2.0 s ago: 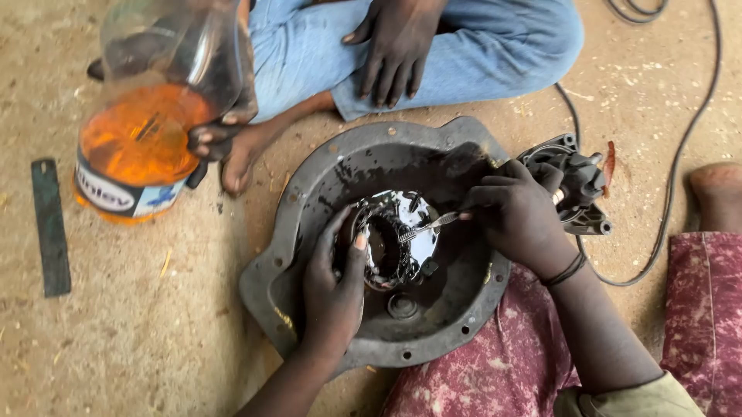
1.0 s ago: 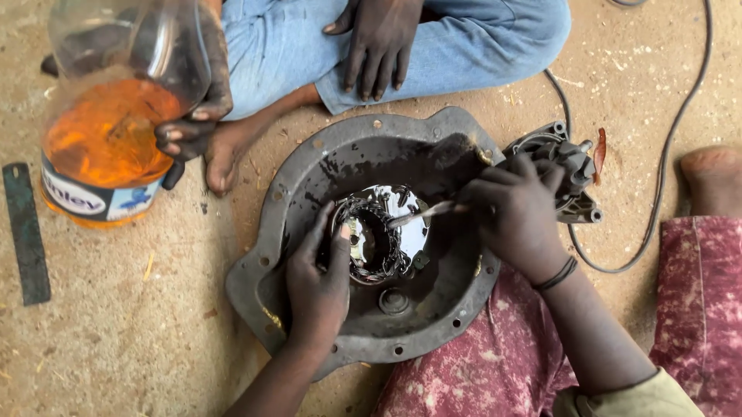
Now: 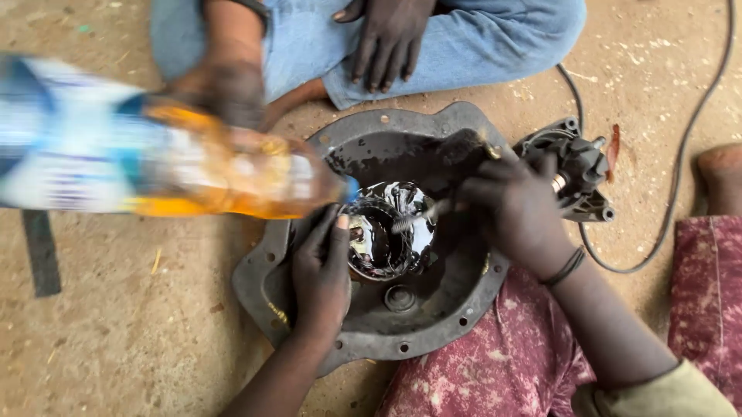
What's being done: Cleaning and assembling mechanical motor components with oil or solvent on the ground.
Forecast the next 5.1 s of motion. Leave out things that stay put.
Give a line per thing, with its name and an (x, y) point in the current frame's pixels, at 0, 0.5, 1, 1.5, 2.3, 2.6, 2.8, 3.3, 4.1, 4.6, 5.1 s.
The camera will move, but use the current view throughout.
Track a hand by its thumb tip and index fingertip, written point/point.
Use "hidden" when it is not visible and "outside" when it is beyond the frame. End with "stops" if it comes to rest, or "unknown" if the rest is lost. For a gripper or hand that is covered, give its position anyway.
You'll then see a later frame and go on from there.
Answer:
toothbrush: (431, 213) (421, 184) (425, 199) (429, 213) (403, 209) (401, 222) (403, 213) (381, 202) (399, 207) (401, 206) (406, 223)
stator ring with copper windings: (377, 240) (382, 260) (379, 265) (380, 261) (376, 258) (378, 255) (378, 253) (382, 259) (375, 257) (367, 257) (370, 244)
left hand: (343, 222)/(341, 206) (341, 239)/(332, 215) (343, 233)/(335, 213) (357, 228)/(356, 212) (351, 228)/(354, 222) (344, 225)/(347, 216) (348, 222)/(349, 218) (342, 225)/(350, 214) (340, 217)/(342, 207) (335, 232)/(338, 210) (363, 242)/(345, 217)
right hand: (473, 211)/(464, 199) (449, 191)/(440, 180) (467, 223)/(449, 202) (469, 212)/(451, 201) (441, 211)/(429, 196) (447, 218)/(433, 197) (439, 212)/(427, 195) (411, 192)/(396, 180) (431, 197)/(416, 183) (431, 199)/(420, 186) (461, 254)/(449, 250)

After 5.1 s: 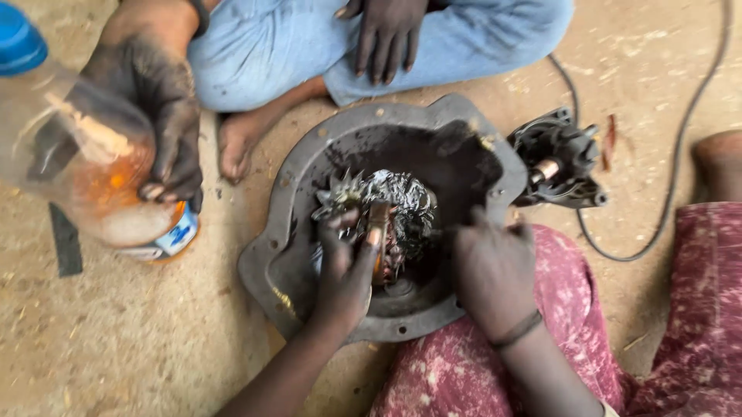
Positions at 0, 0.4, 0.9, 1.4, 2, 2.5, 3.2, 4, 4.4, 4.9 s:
toothbrush: (415, 220) (419, 234) (425, 253) (415, 241) (446, 247) (447, 246) (417, 226) (432, 185) (388, 262) (373, 253)
stator ring with copper windings: (380, 241) (387, 233) (408, 227) (406, 232) (408, 230) (406, 229) (393, 218) (402, 218) (377, 202) (371, 197)
left hand: (374, 238)/(357, 215) (375, 227)/(370, 219) (417, 255)/(398, 215) (413, 270)/(416, 247) (403, 274)/(414, 254) (409, 276)/(416, 248) (379, 220)/(375, 206) (396, 247)/(367, 197) (373, 214)/(355, 203) (359, 206)/(350, 192)
right hand: (469, 253)/(458, 248) (447, 243)/(441, 235) (449, 298)/(442, 265) (427, 291)/(426, 257) (457, 293)/(458, 270) (457, 288)/(456, 260) (431, 275)/(431, 247) (456, 230)/(447, 197) (384, 286)/(402, 278) (375, 280)/(386, 267)

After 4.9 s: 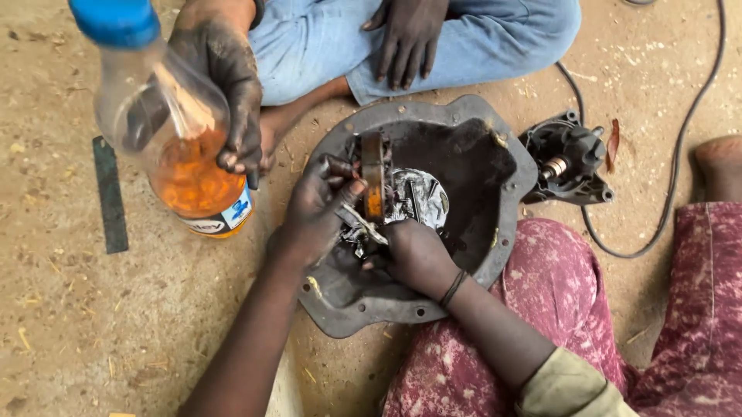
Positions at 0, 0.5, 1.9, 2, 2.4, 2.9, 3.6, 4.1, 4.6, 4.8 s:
toothbrush: (373, 233) (435, 209) (360, 241) (362, 252) (483, 163) (490, 170) (415, 237) (418, 231) (399, 196) (397, 220)
stator ring with copper windings: (373, 176) (361, 165) (357, 198) (355, 195) (358, 191) (377, 205) (375, 206) (372, 207) (383, 195) (387, 194)
toothed metal fan wheel: (358, 183) (358, 183) hidden hidden (428, 217) (436, 183) stops
left hand: (363, 184)/(353, 171) (341, 172)/(337, 162) (345, 190)/(339, 187) (335, 182)/(334, 180) (342, 191)/(338, 180) (374, 206)/(361, 197) (361, 190)/(363, 213) (357, 197)/(365, 195) (389, 208)/(366, 191) (395, 222)/(368, 189)
right hand: (375, 259)/(386, 246) (412, 233)/(424, 227) (391, 245)/(403, 241) (388, 259)/(388, 248) (450, 213)/(451, 204) (496, 202)/(497, 193) (424, 251)/(427, 244) (429, 258)/(427, 240) (413, 246)/(412, 221) (421, 268)/(417, 242)

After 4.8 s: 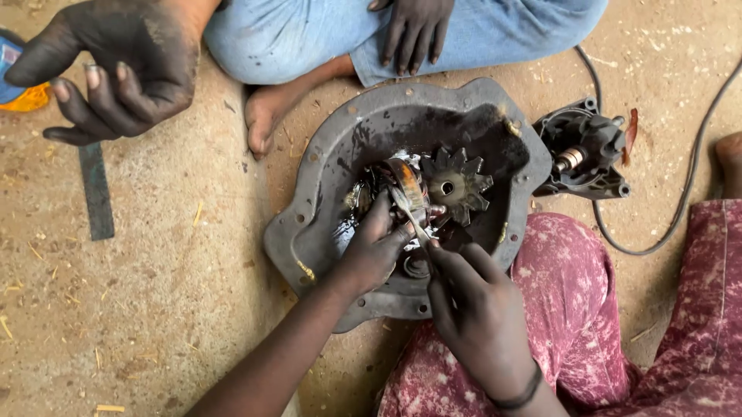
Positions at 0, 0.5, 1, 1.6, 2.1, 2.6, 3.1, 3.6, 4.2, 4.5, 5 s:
toothbrush: (416, 226) (451, 198) (444, 202) (429, 256) (463, 258) (456, 261) (467, 248) (425, 252) (432, 210) (439, 248) (439, 251)
stator ring with copper windings: (403, 195) (418, 214) (415, 223) (393, 213) (416, 219) (412, 211) (390, 206) (397, 217) (405, 205) (400, 207) (399, 210)
left hand: (411, 225)/(384, 188) (396, 207)/(382, 214) (393, 236)/(381, 196) (391, 200)/(377, 194) (402, 216)/(399, 198) (432, 234)/(431, 209) (401, 213)/(407, 216) (399, 197)/(403, 209) (432, 222)/(401, 207) (412, 216)/(372, 201) (408, 211)/(408, 211)
right hand: (438, 279)/(436, 251) (431, 244)/(459, 216) (458, 244)/(473, 207) (451, 271)/(448, 268) (479, 277)/(479, 263) (470, 267)/(473, 268) (491, 284)/(486, 260) (438, 307)/(441, 265) (441, 257)/(443, 230) (446, 298)/(449, 269) (448, 298)/(451, 273)

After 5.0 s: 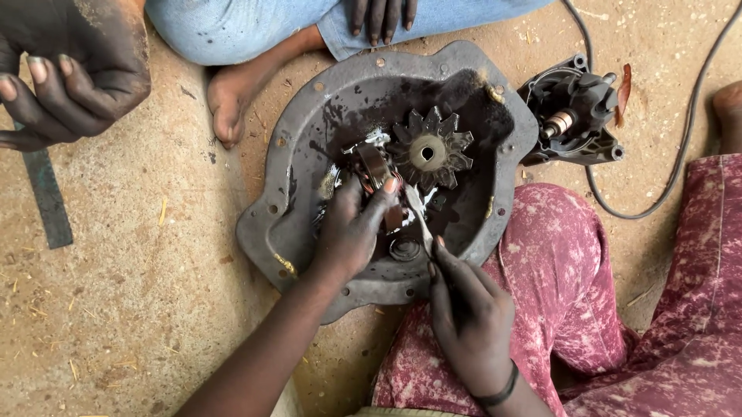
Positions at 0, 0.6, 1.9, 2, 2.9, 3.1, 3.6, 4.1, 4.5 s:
toothbrush: (424, 226) (408, 199) (405, 211) (408, 206) (425, 215) (420, 204) (421, 197) (420, 235) (411, 232)
stator ring with copper windings: (380, 185) (381, 199) (379, 201) (378, 193) (388, 189) (393, 194) (390, 194) (386, 189) (380, 190)
left hand: (388, 186)/(391, 185) (372, 159)/(361, 197) (364, 169)/(363, 172) (366, 193)/(373, 200) (384, 184)/(368, 168) (388, 182)/(379, 175) (382, 176)/(339, 174) (385, 201)/(367, 189) (387, 183)/(378, 189)
right hand: (437, 274)/(438, 247) (419, 253)/(420, 226) (416, 258)/(414, 222) (420, 258)/(420, 228) (435, 273)/(436, 233) (430, 254)/(434, 217) (429, 243)/(430, 213) (431, 291)/(431, 257) (421, 293)/(425, 258)

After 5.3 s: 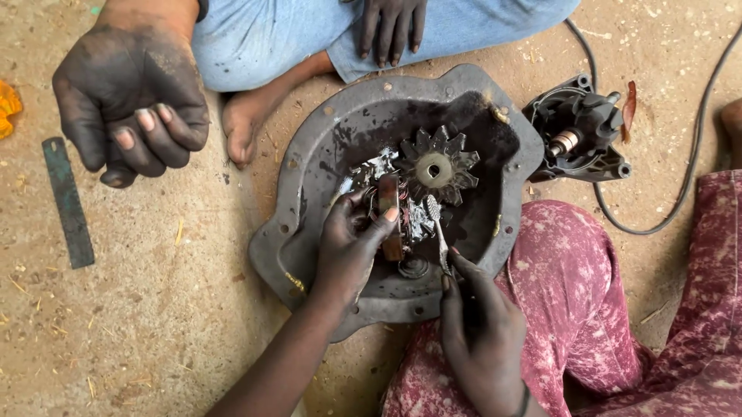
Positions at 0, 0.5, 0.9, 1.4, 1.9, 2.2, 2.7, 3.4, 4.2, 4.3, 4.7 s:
toothbrush: (442, 239) (423, 232) (420, 227) (419, 229) (438, 233) (423, 227) (414, 213) (419, 236) (410, 237) (409, 248) (409, 252)
left hand: (390, 213)/(364, 195) (395, 215)/(357, 190) (396, 213)/(356, 187) (389, 209)/(362, 187) (385, 211)/(363, 186) (393, 213)/(370, 195) (392, 211)/(354, 192) (388, 208)/(347, 192) (373, 197)/(340, 197) (375, 195)/(346, 195) (371, 186)/(373, 182)
right hand: (455, 287)/(458, 254) (439, 277)/(434, 253) (438, 264)/(429, 248) (437, 244)/(424, 238) (456, 261)/(447, 245) (443, 259)/(436, 237) (429, 260)/(427, 242) (443, 255)/(429, 241) (430, 287)/(431, 274) (426, 289)/(426, 272) (422, 294)/(423, 272)

